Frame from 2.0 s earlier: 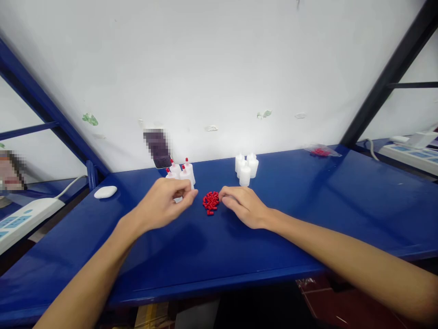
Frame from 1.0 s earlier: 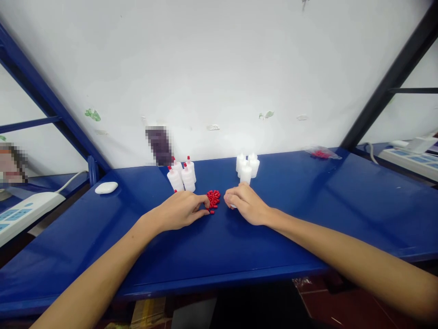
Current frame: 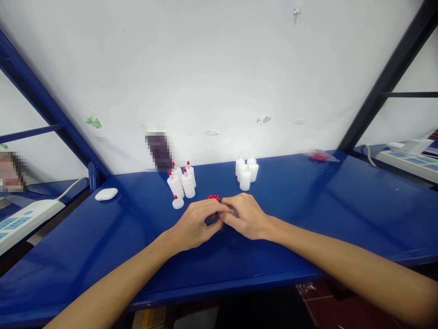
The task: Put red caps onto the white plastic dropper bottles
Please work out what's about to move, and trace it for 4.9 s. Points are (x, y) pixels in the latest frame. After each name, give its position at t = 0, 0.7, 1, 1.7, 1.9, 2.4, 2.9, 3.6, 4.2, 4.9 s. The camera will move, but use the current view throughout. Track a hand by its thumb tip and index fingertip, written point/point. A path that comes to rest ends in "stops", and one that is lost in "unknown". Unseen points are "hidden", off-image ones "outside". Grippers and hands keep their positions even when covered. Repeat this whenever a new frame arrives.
white dropper top: (232, 212) (176, 193) (177, 197) stops
white dropper top: hidden hidden hidden (236, 206) (235, 205) (232, 203) (230, 201) (229, 206) (225, 207) (221, 208)
small red cap: (203, 200) (181, 193) (173, 190) (175, 194) stops
small red cap: hidden hidden hidden hidden hidden hidden hidden (224, 204) (219, 203) (214, 202)
left hand: (222, 217)/(229, 214) (177, 186)/(165, 192) (180, 191)/(172, 194) (212, 217)/(213, 216) (214, 221)/(216, 222) (208, 195)/(220, 186) (212, 197)/(226, 188) (222, 207)/(225, 206) (225, 217)/(230, 216) (211, 206)/(216, 204)
right hand: (222, 214)/(230, 218) (221, 203)/(225, 208) (223, 205)/(226, 212) (233, 195)/(228, 202) (226, 197)/(225, 203) (226, 201)/(231, 211) (227, 205)/(222, 211) (225, 210)/(228, 215) (220, 214)/(234, 221) (221, 209)/(222, 211)

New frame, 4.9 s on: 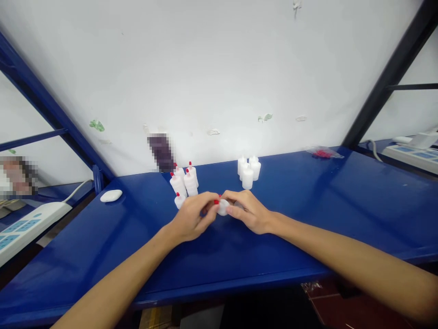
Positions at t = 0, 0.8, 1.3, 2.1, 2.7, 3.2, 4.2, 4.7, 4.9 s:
stack of white dropper tops: (247, 178) (247, 178) (247, 178) (246, 178) (244, 189) (241, 198) (231, 200) stops
white dropper top: (223, 207) (179, 194) stops
small red cap: (216, 202) (190, 195) (175, 190) stops
left hand: (214, 205)/(219, 204) (176, 189)/(172, 190) (213, 213)/(211, 216) (215, 212)/(210, 220) (218, 213)/(223, 210) (219, 214)/(220, 212) (217, 197)/(223, 195) (217, 200)/(224, 200) (215, 200)/(222, 200)
right hand: (223, 208)/(224, 211) (225, 198)/(236, 212) (250, 179)/(249, 178) (247, 168)/(243, 164) (242, 182)/(238, 179) (238, 190)/(234, 198) (218, 206)/(220, 206) (216, 212)/(223, 211) (218, 212)/(224, 210)

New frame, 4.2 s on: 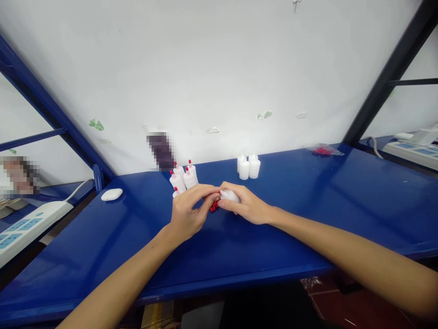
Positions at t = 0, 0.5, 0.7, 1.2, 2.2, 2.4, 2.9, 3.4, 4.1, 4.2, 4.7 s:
stack of white dropper tops: (231, 197) (231, 201) (232, 200) (235, 203) (239, 198) (240, 195) (235, 191) (234, 193) (232, 199) stops
white dropper top: (224, 195) (226, 198) (226, 197) (207, 194) (177, 190) stops
small red cap: hidden hidden (219, 196) (200, 190) (172, 181) stops
left hand: (217, 195)/(223, 193) (216, 198)/(223, 198) (214, 198)/(221, 198) (227, 208)/(233, 208) (178, 181)/(175, 183) (175, 179)/(173, 181) (207, 206)/(208, 207) (209, 207)/(213, 208) (217, 200)/(219, 199) (218, 200)/(219, 198) (220, 204)/(221, 201)
right hand: (218, 203)/(220, 204) (216, 210)/(222, 209) (218, 210)/(224, 208) (218, 203)/(235, 216) (221, 213)/(236, 203) (231, 195)/(237, 201) (225, 194)/(228, 196) (222, 196)/(227, 199) (221, 205)/(222, 204) stops

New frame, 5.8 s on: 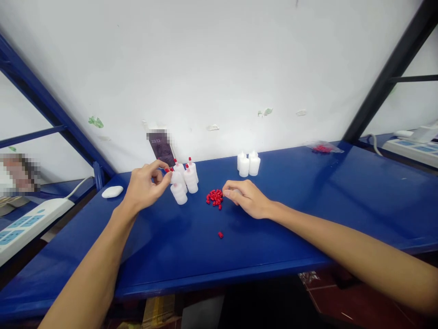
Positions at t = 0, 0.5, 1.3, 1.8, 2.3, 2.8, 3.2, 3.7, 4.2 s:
white dropper top: hidden hidden (230, 193) (221, 193) (213, 194) (204, 194) (193, 197) hidden hidden
small red cap: (168, 170) (172, 179) stops
small red cap: (220, 235) (220, 235) (223, 198) (215, 195) (207, 192) (201, 190) hidden hidden hidden
left hand: (170, 173)/(168, 173) (177, 179)/(167, 191) (225, 202)/(225, 200) (229, 199)/(229, 199) (232, 204)/(233, 201) (204, 192)/(202, 191) (195, 184)/(196, 183) (208, 205)/(206, 208) (209, 204)/(203, 206)
right hand: (223, 191)/(226, 200) (223, 192)/(230, 203) (224, 190)/(233, 203) (222, 198)/(233, 206) (224, 200)/(232, 212) (234, 178)/(237, 197) (225, 185)/(239, 195) (228, 185)/(232, 197) (227, 186)/(232, 199)

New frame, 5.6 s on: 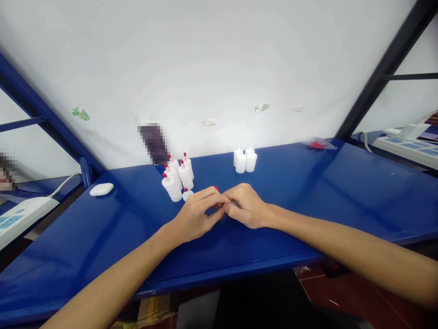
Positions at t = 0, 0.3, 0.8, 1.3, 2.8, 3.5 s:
white dropper top: hidden (218, 195) (187, 186) (188, 185) (192, 191) (191, 192)
small red cap: hidden (208, 193) (182, 182) (182, 181) hidden hidden
left hand: (226, 208)/(231, 208) (209, 196)/(212, 191) (186, 182)/(185, 178) (185, 186)/(185, 181) (190, 184)/(195, 174) (187, 178)/(188, 169)
right hand: (225, 208)/(235, 212) (221, 194)/(221, 197) (222, 194)/(232, 195) (227, 189)/(230, 194) (225, 193)/(228, 198) (224, 193)/(227, 199)

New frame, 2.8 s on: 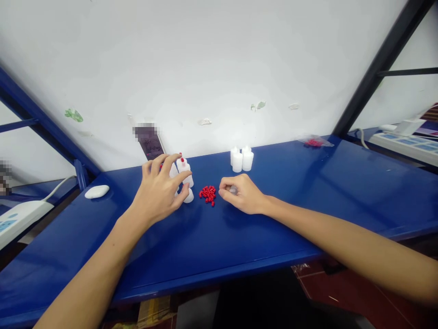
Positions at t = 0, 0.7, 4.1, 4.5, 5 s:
stack of white dropper tops: (233, 190) (231, 191) (231, 194) (227, 197) (227, 199)
left hand: (186, 185)/(191, 174) (182, 178)/(184, 170) (352, 326)/(325, 294) (218, 192)/(217, 195) (219, 192)/(218, 193)
right hand: (221, 192)/(224, 198) (220, 193)/(223, 198) (222, 176)/(223, 184) (219, 181)/(221, 191) (218, 185)/(221, 192)

